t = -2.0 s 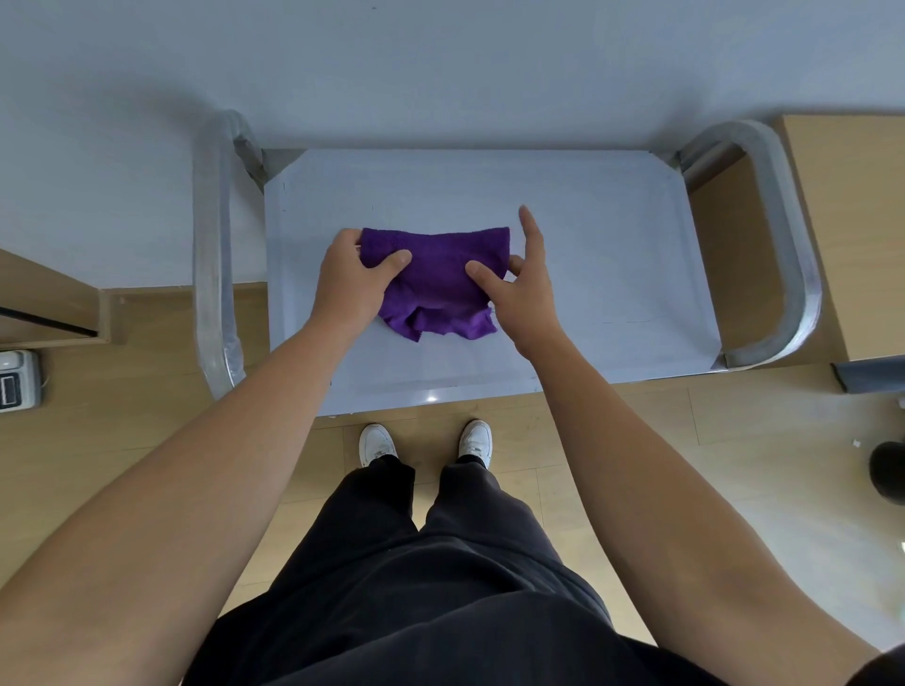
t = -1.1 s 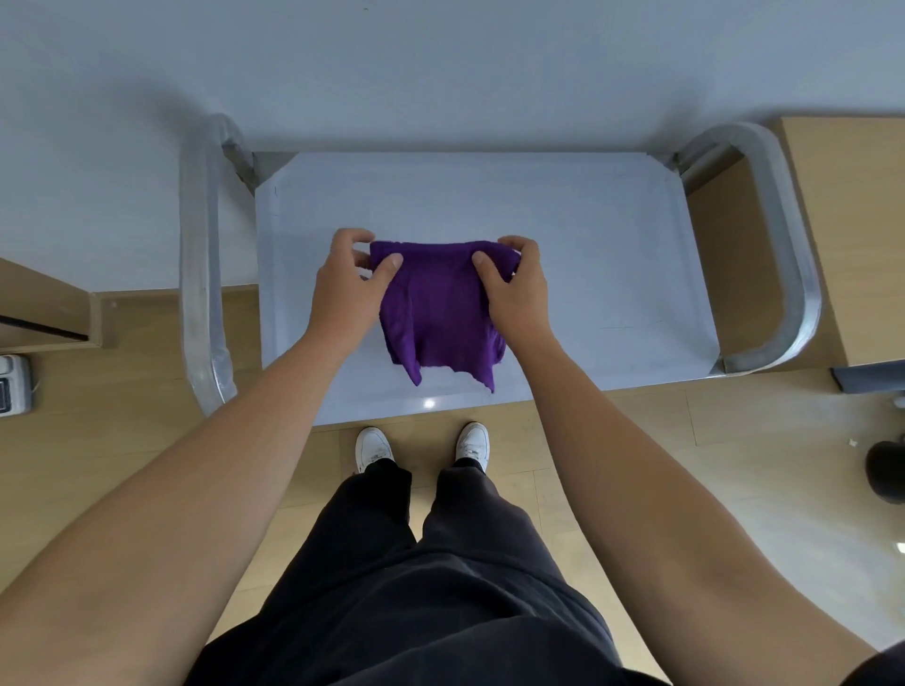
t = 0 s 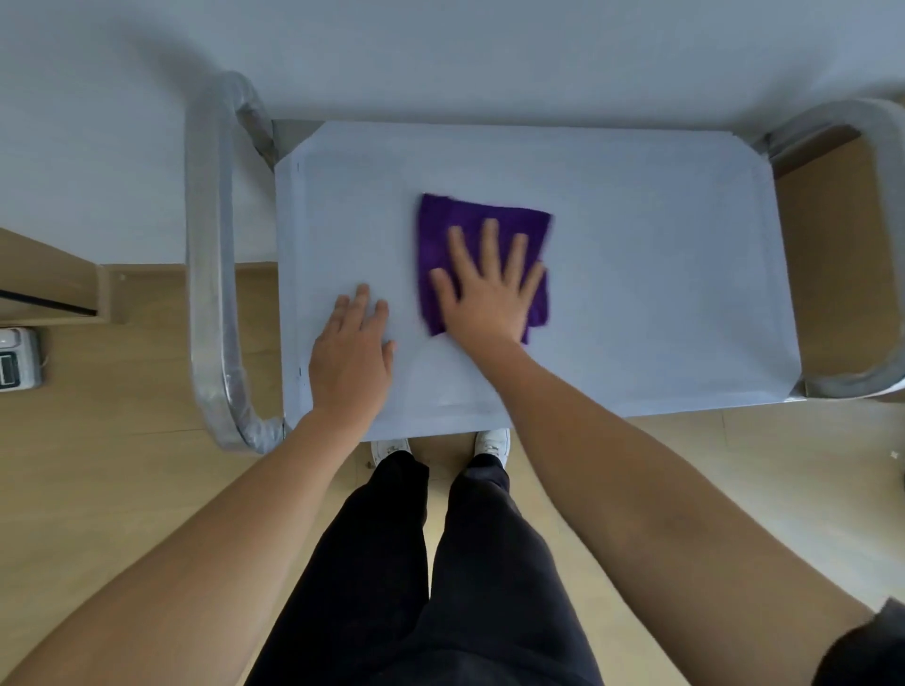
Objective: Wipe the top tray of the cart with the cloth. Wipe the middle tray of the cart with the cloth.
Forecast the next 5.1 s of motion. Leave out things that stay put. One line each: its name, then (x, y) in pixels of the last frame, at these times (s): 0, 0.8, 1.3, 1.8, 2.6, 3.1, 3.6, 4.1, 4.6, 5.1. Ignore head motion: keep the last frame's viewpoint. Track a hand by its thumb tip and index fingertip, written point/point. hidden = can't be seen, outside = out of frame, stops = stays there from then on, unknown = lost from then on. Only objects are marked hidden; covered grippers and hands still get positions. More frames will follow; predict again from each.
purple cloth: (481, 262) (453, 326) (492, 442) (493, 550) (414, 399) (417, 397) (417, 394) (402, 358) (384, 298) (370, 245)
left hand: (387, 340)/(378, 301) (443, 345)/(430, 338) (452, 458)/(445, 394) (461, 556)/(440, 535) (393, 394)/(378, 375) (361, 403)/(361, 394) (376, 413)/(371, 404) (371, 408)/(368, 400) (370, 387)/(368, 376) (370, 386)/(372, 377)
right hand: (442, 270)/(463, 231) (477, 341)/(492, 339) (523, 459)/(548, 392) (519, 548)/(537, 521) (435, 387)/(443, 365) (387, 407)/(382, 382) (389, 403)/(380, 379) (384, 365)/(379, 338) (364, 307)/(363, 279) (349, 254)/(348, 229)

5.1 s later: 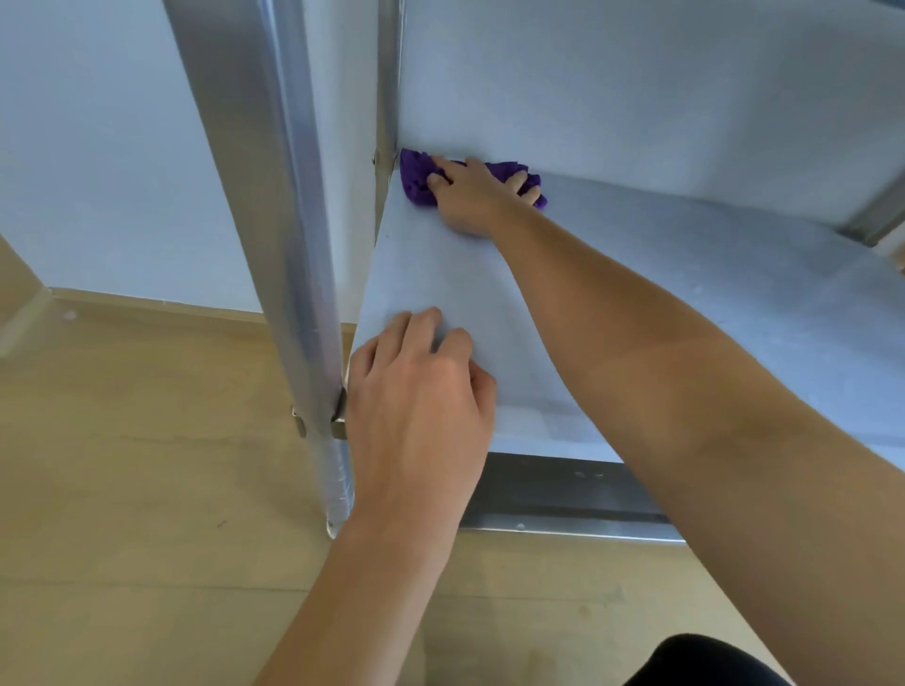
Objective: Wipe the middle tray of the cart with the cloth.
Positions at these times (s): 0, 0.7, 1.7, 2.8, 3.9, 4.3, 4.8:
purple cloth: (470, 180) (531, 302) outside outside (606, 355) (587, 359) (523, 281)
left hand: (457, 367)/(458, 362) (460, 365)/(453, 354) (730, 408)/(700, 385) (739, 421)/(710, 406) (522, 360)/(528, 330) (507, 360)/(508, 328) (459, 365)/(470, 321)
right hand: (438, 178)/(439, 159) (514, 304)/(507, 264) outside/(897, 339) outside (557, 370)/(553, 315) (542, 365)/(540, 309) (497, 288)/(492, 251)

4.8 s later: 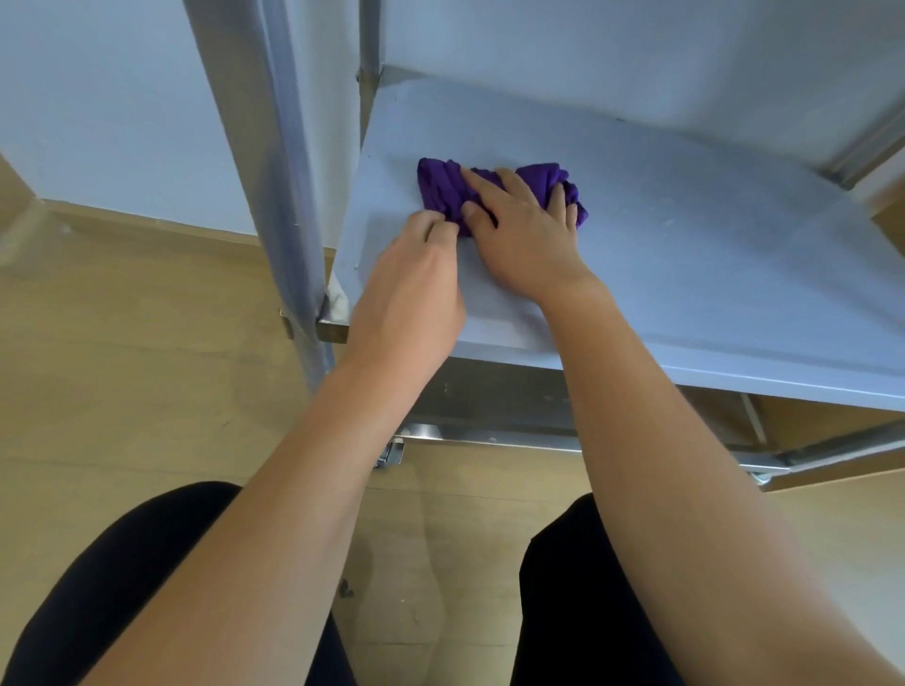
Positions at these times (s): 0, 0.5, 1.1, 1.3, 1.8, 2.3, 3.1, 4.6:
purple cloth: (498, 194) (517, 178) (671, 202) (702, 215) outside (781, 235) (696, 195) (630, 167)
left hand: (431, 262)/(444, 224) (486, 243)/(490, 213) (647, 251)/(645, 237) (675, 259)/(654, 253) (703, 274)/(685, 252) (704, 270)/(683, 254) (700, 269)/(680, 264) (570, 240)/(577, 227)
right hand: (473, 199)/(471, 165) (502, 185)/(494, 149) (655, 212)/(637, 194) (691, 217)/(687, 190) (903, 269)/outside (758, 234)/(760, 207) (679, 198)/(681, 168) (632, 171)/(610, 157)

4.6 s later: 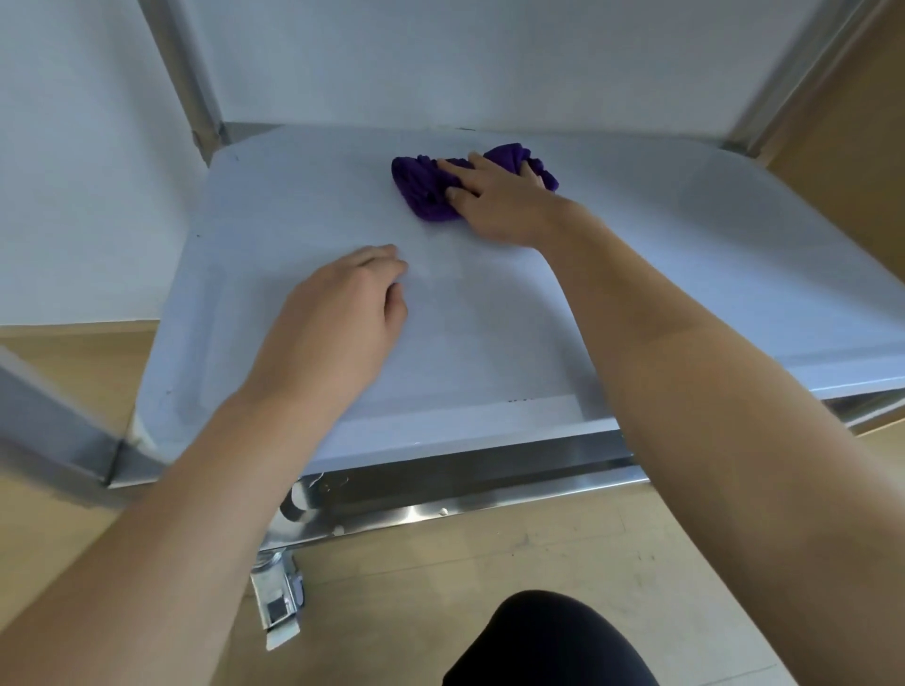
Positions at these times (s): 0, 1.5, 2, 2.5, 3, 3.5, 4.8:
purple cloth: (470, 181) (423, 150) (293, 142) (334, 172) (501, 183) (654, 181) (701, 160)
left hand: (386, 283)/(400, 264) (388, 286)/(374, 276) (381, 286)/(382, 266) (390, 281)/(376, 262) (521, 286)/(529, 294) (605, 278)/(594, 277) (605, 288)/(595, 281)
right hand: (468, 186)/(449, 173) (392, 155)/(389, 132) (266, 147)/(257, 131) (323, 179)/(309, 160) (493, 188)/(476, 168) (642, 182)/(635, 163) (694, 159)/(692, 144)

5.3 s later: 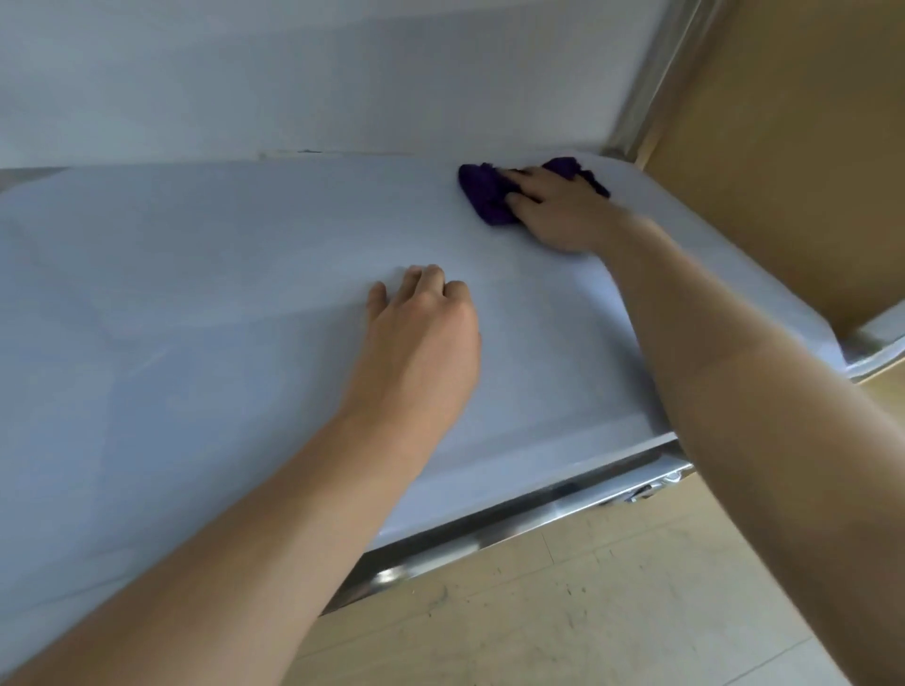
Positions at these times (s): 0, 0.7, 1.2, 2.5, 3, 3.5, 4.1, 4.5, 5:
purple cloth: (527, 190) (499, 288) (479, 309) outside outside (11, 360) outside (106, 459) (289, 421)
left hand: (446, 320)/(444, 311) (405, 275)/(401, 279) (439, 273)/(390, 280) outside outside outside outside outside (111, 501)/(133, 453)
right hand: (510, 192)/(499, 170) (464, 298)/(449, 257) (518, 284)/(492, 269) (31, 482)/(11, 431) outside outside outside (26, 509)/(53, 423) (234, 452)/(238, 382)

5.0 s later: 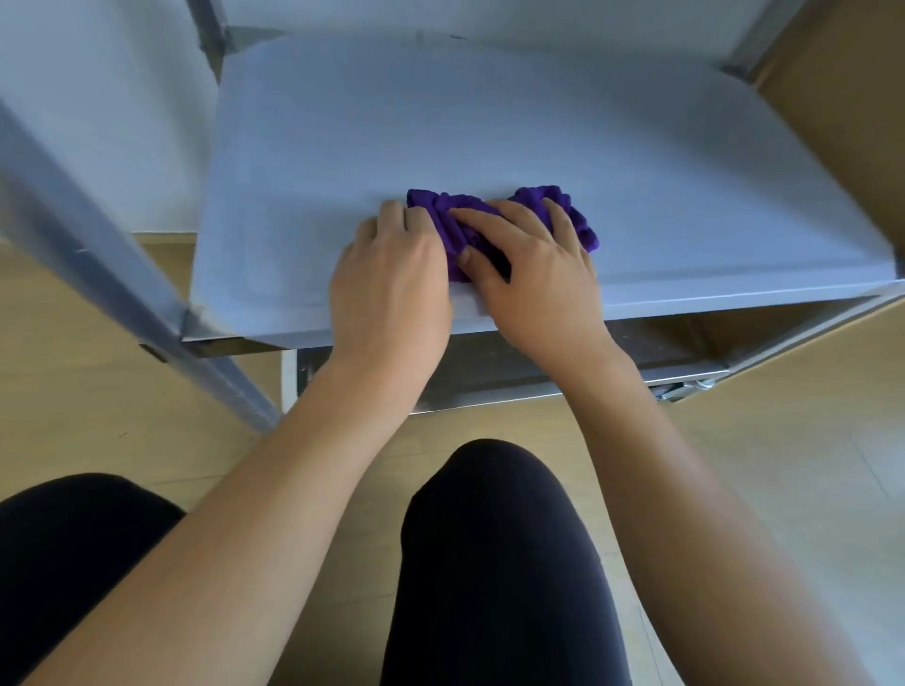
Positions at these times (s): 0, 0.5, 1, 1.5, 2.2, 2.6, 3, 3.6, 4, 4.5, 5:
purple cloth: (498, 231) (688, 235) (854, 230) (732, 215) (721, 211) (553, 194) (464, 174) (367, 154) (333, 115) (286, 45) (291, 76)
left hand: (403, 255)/(409, 231) (619, 242)/(612, 233) (672, 254)/(656, 247) (661, 258)/(649, 261) (469, 247)/(483, 230) (456, 241)/(467, 229) (306, 197)/(323, 188) (255, 182)/(285, 173) (252, 174)/(263, 158) (250, 164)/(256, 146) (241, 165)/(248, 155)
right hand: (467, 242)/(463, 202) (666, 242)/(660, 206) (827, 222)/(822, 199) (702, 215)/(700, 183) (686, 210)/(687, 176) (512, 203)/(509, 162) (426, 183)/(421, 145) (326, 164)/(313, 125) (300, 115)/(280, 86) (244, 45)/(235, 26) (253, 90)/(239, 74)

